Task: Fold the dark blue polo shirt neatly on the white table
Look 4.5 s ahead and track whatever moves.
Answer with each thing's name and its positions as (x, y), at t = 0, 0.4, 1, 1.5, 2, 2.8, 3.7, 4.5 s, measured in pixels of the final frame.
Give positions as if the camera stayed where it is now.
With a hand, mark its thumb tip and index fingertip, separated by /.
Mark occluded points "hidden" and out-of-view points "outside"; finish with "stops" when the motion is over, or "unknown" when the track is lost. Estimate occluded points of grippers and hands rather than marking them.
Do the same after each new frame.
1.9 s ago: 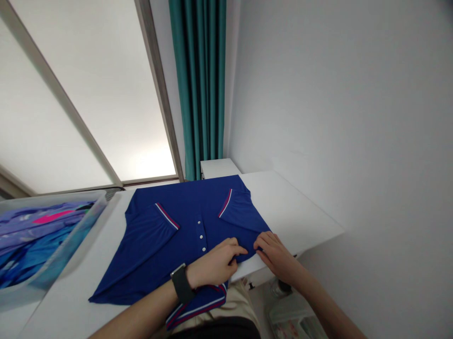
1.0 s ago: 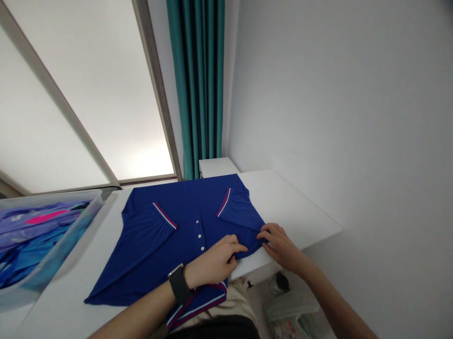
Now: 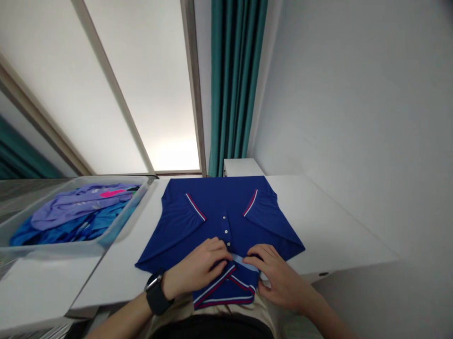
dark blue polo shirt: (222, 221) (222, 222) (222, 212) (221, 210) (219, 212) (218, 211) (218, 212) (220, 208)
left hand: (226, 262)/(235, 264) (183, 295)/(209, 266) (204, 230)/(202, 219) (197, 229)/(204, 214) (157, 253)/(159, 253) (146, 244)/(152, 237) (159, 239)/(165, 236) (253, 220)/(257, 226)
right hand: (263, 279)/(241, 263) (254, 261)/(246, 262) (245, 224)/(243, 219) (246, 219)/(239, 207) (224, 223)/(217, 219) (186, 234)/(183, 235) (202, 221)/(194, 217) (291, 229)/(281, 231)

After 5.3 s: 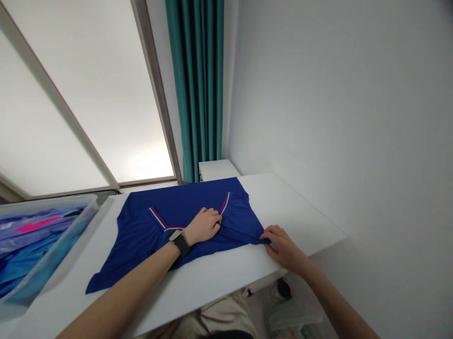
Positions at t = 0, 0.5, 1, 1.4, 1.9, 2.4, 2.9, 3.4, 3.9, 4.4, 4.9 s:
left hand: (218, 223)/(219, 226) (228, 224)/(219, 225) (226, 224)/(218, 225) (242, 240)/(244, 226) (238, 242)/(239, 225) (147, 248)/(154, 228) (133, 257)/(140, 239) (168, 243)/(160, 249) (169, 233)/(166, 234) (170, 237)/(169, 226) (167, 225)/(172, 219)
right hand: (267, 245)/(260, 242) (260, 228)/(256, 229) (261, 223)/(256, 221) (250, 227)/(244, 213) (250, 225)/(244, 211) (220, 228)/(216, 214) (222, 229)/(219, 215) (209, 223)/(214, 227) (212, 216)/(212, 213) (214, 224)/(212, 218) (199, 228)/(197, 216)

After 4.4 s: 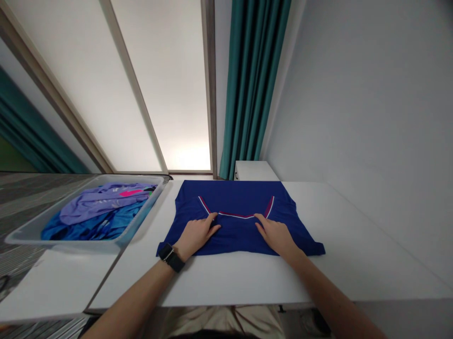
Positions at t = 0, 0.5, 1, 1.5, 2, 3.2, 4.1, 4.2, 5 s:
dark blue polo shirt: (236, 215) (235, 215) (236, 215) (235, 214) (235, 214) (236, 215) (236, 229) stops
left hand: (218, 226)/(216, 216) (217, 214)/(221, 210) (221, 212)/(222, 216) (238, 237)/(234, 217) (235, 238)/(233, 219) (219, 230)/(228, 220) (217, 257)/(227, 240) (217, 255)/(227, 237) (197, 214)/(196, 204)
right hand: (258, 224)/(255, 217) (246, 224)/(242, 212) (245, 229)/(242, 215) (241, 232)/(236, 218) (239, 234)/(236, 218) (252, 229)/(250, 213) (256, 252)/(252, 231) (255, 249)/(252, 229) (258, 214)/(262, 203)

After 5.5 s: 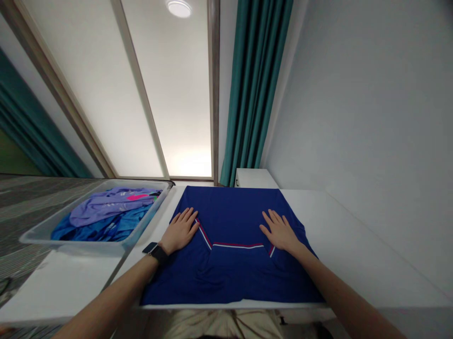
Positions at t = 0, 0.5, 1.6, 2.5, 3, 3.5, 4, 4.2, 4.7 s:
dark blue polo shirt: (235, 237) (235, 240) (238, 228) (239, 225) (235, 221) stops

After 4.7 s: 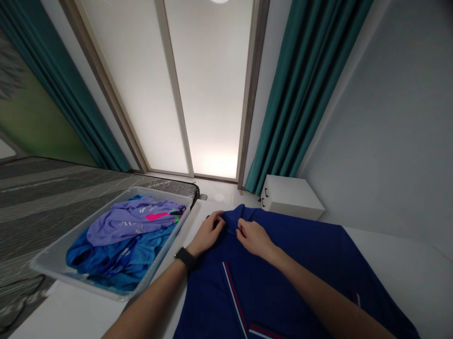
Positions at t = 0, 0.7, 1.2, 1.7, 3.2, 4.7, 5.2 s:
left hand: (223, 222)/(226, 213) (231, 214)/(231, 216) (234, 203)/(229, 206) (226, 190)/(231, 190) (237, 229)/(239, 229) (209, 211)/(217, 206) (205, 213)/(212, 206)

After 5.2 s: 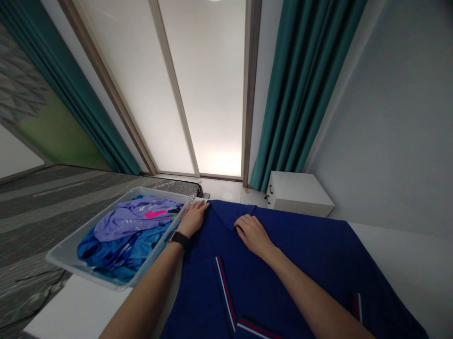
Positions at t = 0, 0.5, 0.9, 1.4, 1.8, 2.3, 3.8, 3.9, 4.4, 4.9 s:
dark blue polo shirt: (276, 273) (277, 274) (277, 275) (276, 275) (275, 274) (277, 275) (268, 270) (268, 270) (277, 270) (268, 268)
left hand: (203, 211)/(210, 204) (217, 226)/(215, 210) (216, 227)/(214, 213) (217, 225)/(215, 210) (227, 236)/(224, 217) (236, 210)/(244, 200) (247, 213)/(249, 212) stops
right hand: (238, 227)/(235, 229) (238, 227)/(236, 229) (232, 227)/(232, 230) (233, 239)/(229, 241) (242, 228)/(234, 228) (255, 224)/(244, 226) (332, 205)/(327, 210) (341, 202)/(328, 206) (323, 256)/(317, 260) (324, 222)/(327, 227)

